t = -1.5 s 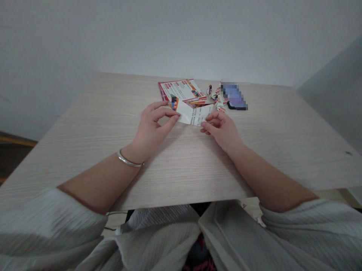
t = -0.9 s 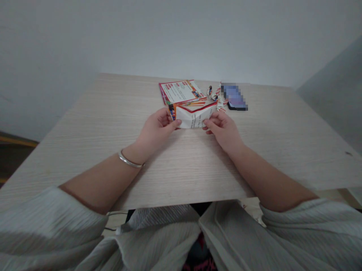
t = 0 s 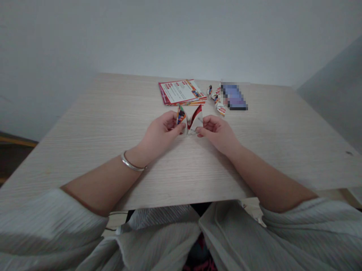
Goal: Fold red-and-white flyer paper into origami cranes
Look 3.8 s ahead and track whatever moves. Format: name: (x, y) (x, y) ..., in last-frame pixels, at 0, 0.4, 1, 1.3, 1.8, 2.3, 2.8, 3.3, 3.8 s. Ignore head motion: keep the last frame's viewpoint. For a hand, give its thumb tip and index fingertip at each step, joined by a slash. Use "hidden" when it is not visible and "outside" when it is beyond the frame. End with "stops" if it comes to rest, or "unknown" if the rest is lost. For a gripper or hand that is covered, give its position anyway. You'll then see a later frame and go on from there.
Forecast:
folded red-and-white flyer paper: (191, 123) (192, 124) (193, 127) (192, 129) (193, 132) (194, 130) (192, 129) stops
left hand: (187, 127)/(186, 124) (189, 129)/(188, 127) (190, 127)/(190, 128) (189, 125)/(188, 126) (191, 127)/(189, 131) (191, 130)/(191, 131) (190, 133)/(192, 129) (193, 133)/(193, 127) (192, 135)/(193, 124)
right hand: (192, 129)/(203, 128) (191, 131)/(200, 130) (190, 128)/(196, 129) (192, 127)/(196, 128) (195, 130)/(196, 130) (197, 127)/(199, 127) (192, 131)/(195, 130) (191, 131)/(198, 126) (192, 130)/(203, 122)

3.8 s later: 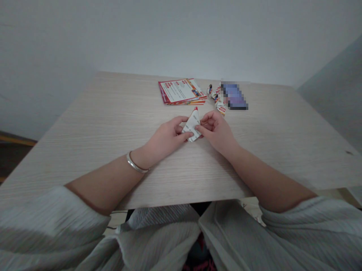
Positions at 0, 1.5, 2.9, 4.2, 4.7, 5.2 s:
folded red-and-white flyer paper: (193, 126) (195, 129) (196, 129) (190, 130) (191, 133) (190, 134)
left hand: (192, 135)/(193, 124) (185, 142)/(194, 142) (187, 147)/(193, 137) (181, 133)/(186, 128) (184, 136)/(184, 134) (183, 135)/(184, 132)
right hand: (193, 129)/(203, 122) (197, 132)/(196, 132) (202, 127)/(195, 116) (194, 139)/(191, 135) (198, 136)/(196, 137) (194, 136)/(192, 131)

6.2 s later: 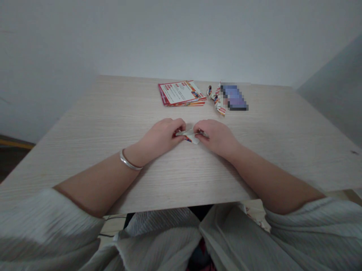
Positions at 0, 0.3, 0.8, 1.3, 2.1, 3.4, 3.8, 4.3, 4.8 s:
left hand: (182, 136)/(183, 133) (181, 135)/(180, 137) (176, 134)/(174, 131) (183, 136)/(180, 138) (184, 136)/(181, 139) (188, 140)/(187, 129) (186, 135)/(188, 133) (184, 132)/(184, 132) (182, 135)/(186, 136)
right hand: (198, 135)/(193, 135) (200, 135)/(197, 138) (202, 134)/(201, 137) (197, 137)/(195, 132) (196, 137)/(194, 138) (198, 127)/(200, 132) (199, 126)/(200, 130) (196, 132)/(197, 134) (198, 135)/(194, 137)

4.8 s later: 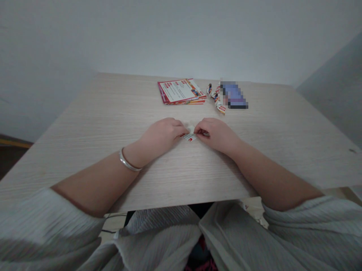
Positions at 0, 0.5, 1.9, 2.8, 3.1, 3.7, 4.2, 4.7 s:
folded red-and-white flyer paper: (191, 133) (194, 129) (194, 125) (196, 129) (196, 130) (196, 129) (196, 128) (193, 126)
left hand: (182, 133)/(186, 135) (189, 143)/(193, 130) (188, 144)/(192, 130) (190, 148)/(199, 138) (190, 149)/(198, 140) (188, 141)/(189, 139) (190, 143)/(196, 140) (184, 132)/(186, 125)
right hand: (198, 134)/(194, 136) (202, 132)/(197, 133) (207, 133)/(197, 135) (201, 131)/(193, 125) (201, 129)/(194, 118) (199, 129)/(194, 119) (202, 125)/(194, 117) (194, 136)/(193, 118)

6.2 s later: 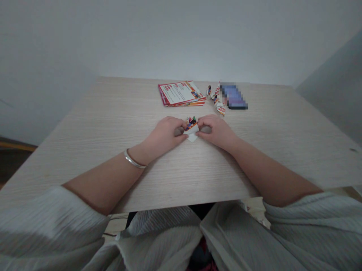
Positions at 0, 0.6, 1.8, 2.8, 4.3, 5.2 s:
left hand: (186, 135)/(186, 132) (184, 140)/(188, 137) (185, 141)/(192, 137) (187, 137)/(190, 132) (186, 136)/(185, 131) (187, 125)/(187, 126)
right hand: (197, 133)/(196, 132) (202, 136)/(191, 136) (195, 141)/(191, 126) (201, 132)/(193, 129) (199, 129)/(197, 130) (195, 125)/(194, 119)

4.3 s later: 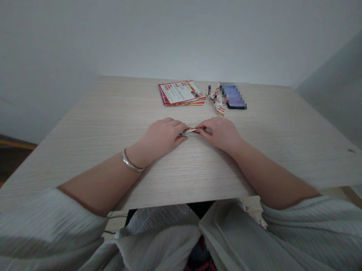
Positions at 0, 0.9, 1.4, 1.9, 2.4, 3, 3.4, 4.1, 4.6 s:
left hand: (185, 137)/(185, 131) (186, 126)/(186, 127) (186, 134)/(185, 125) (183, 132)/(183, 130) (186, 136)/(186, 139) (184, 138)/(185, 140) (187, 141)/(189, 136) (187, 140)/(188, 136) (184, 136)/(183, 136)
right hand: (199, 129)/(197, 131) (194, 126)/(194, 119) (194, 135)/(189, 126) (194, 136)/(192, 130) (198, 136)/(192, 138) (203, 138)/(196, 139) (196, 141)/(192, 131) (200, 132)/(194, 136) (198, 134)/(195, 135)

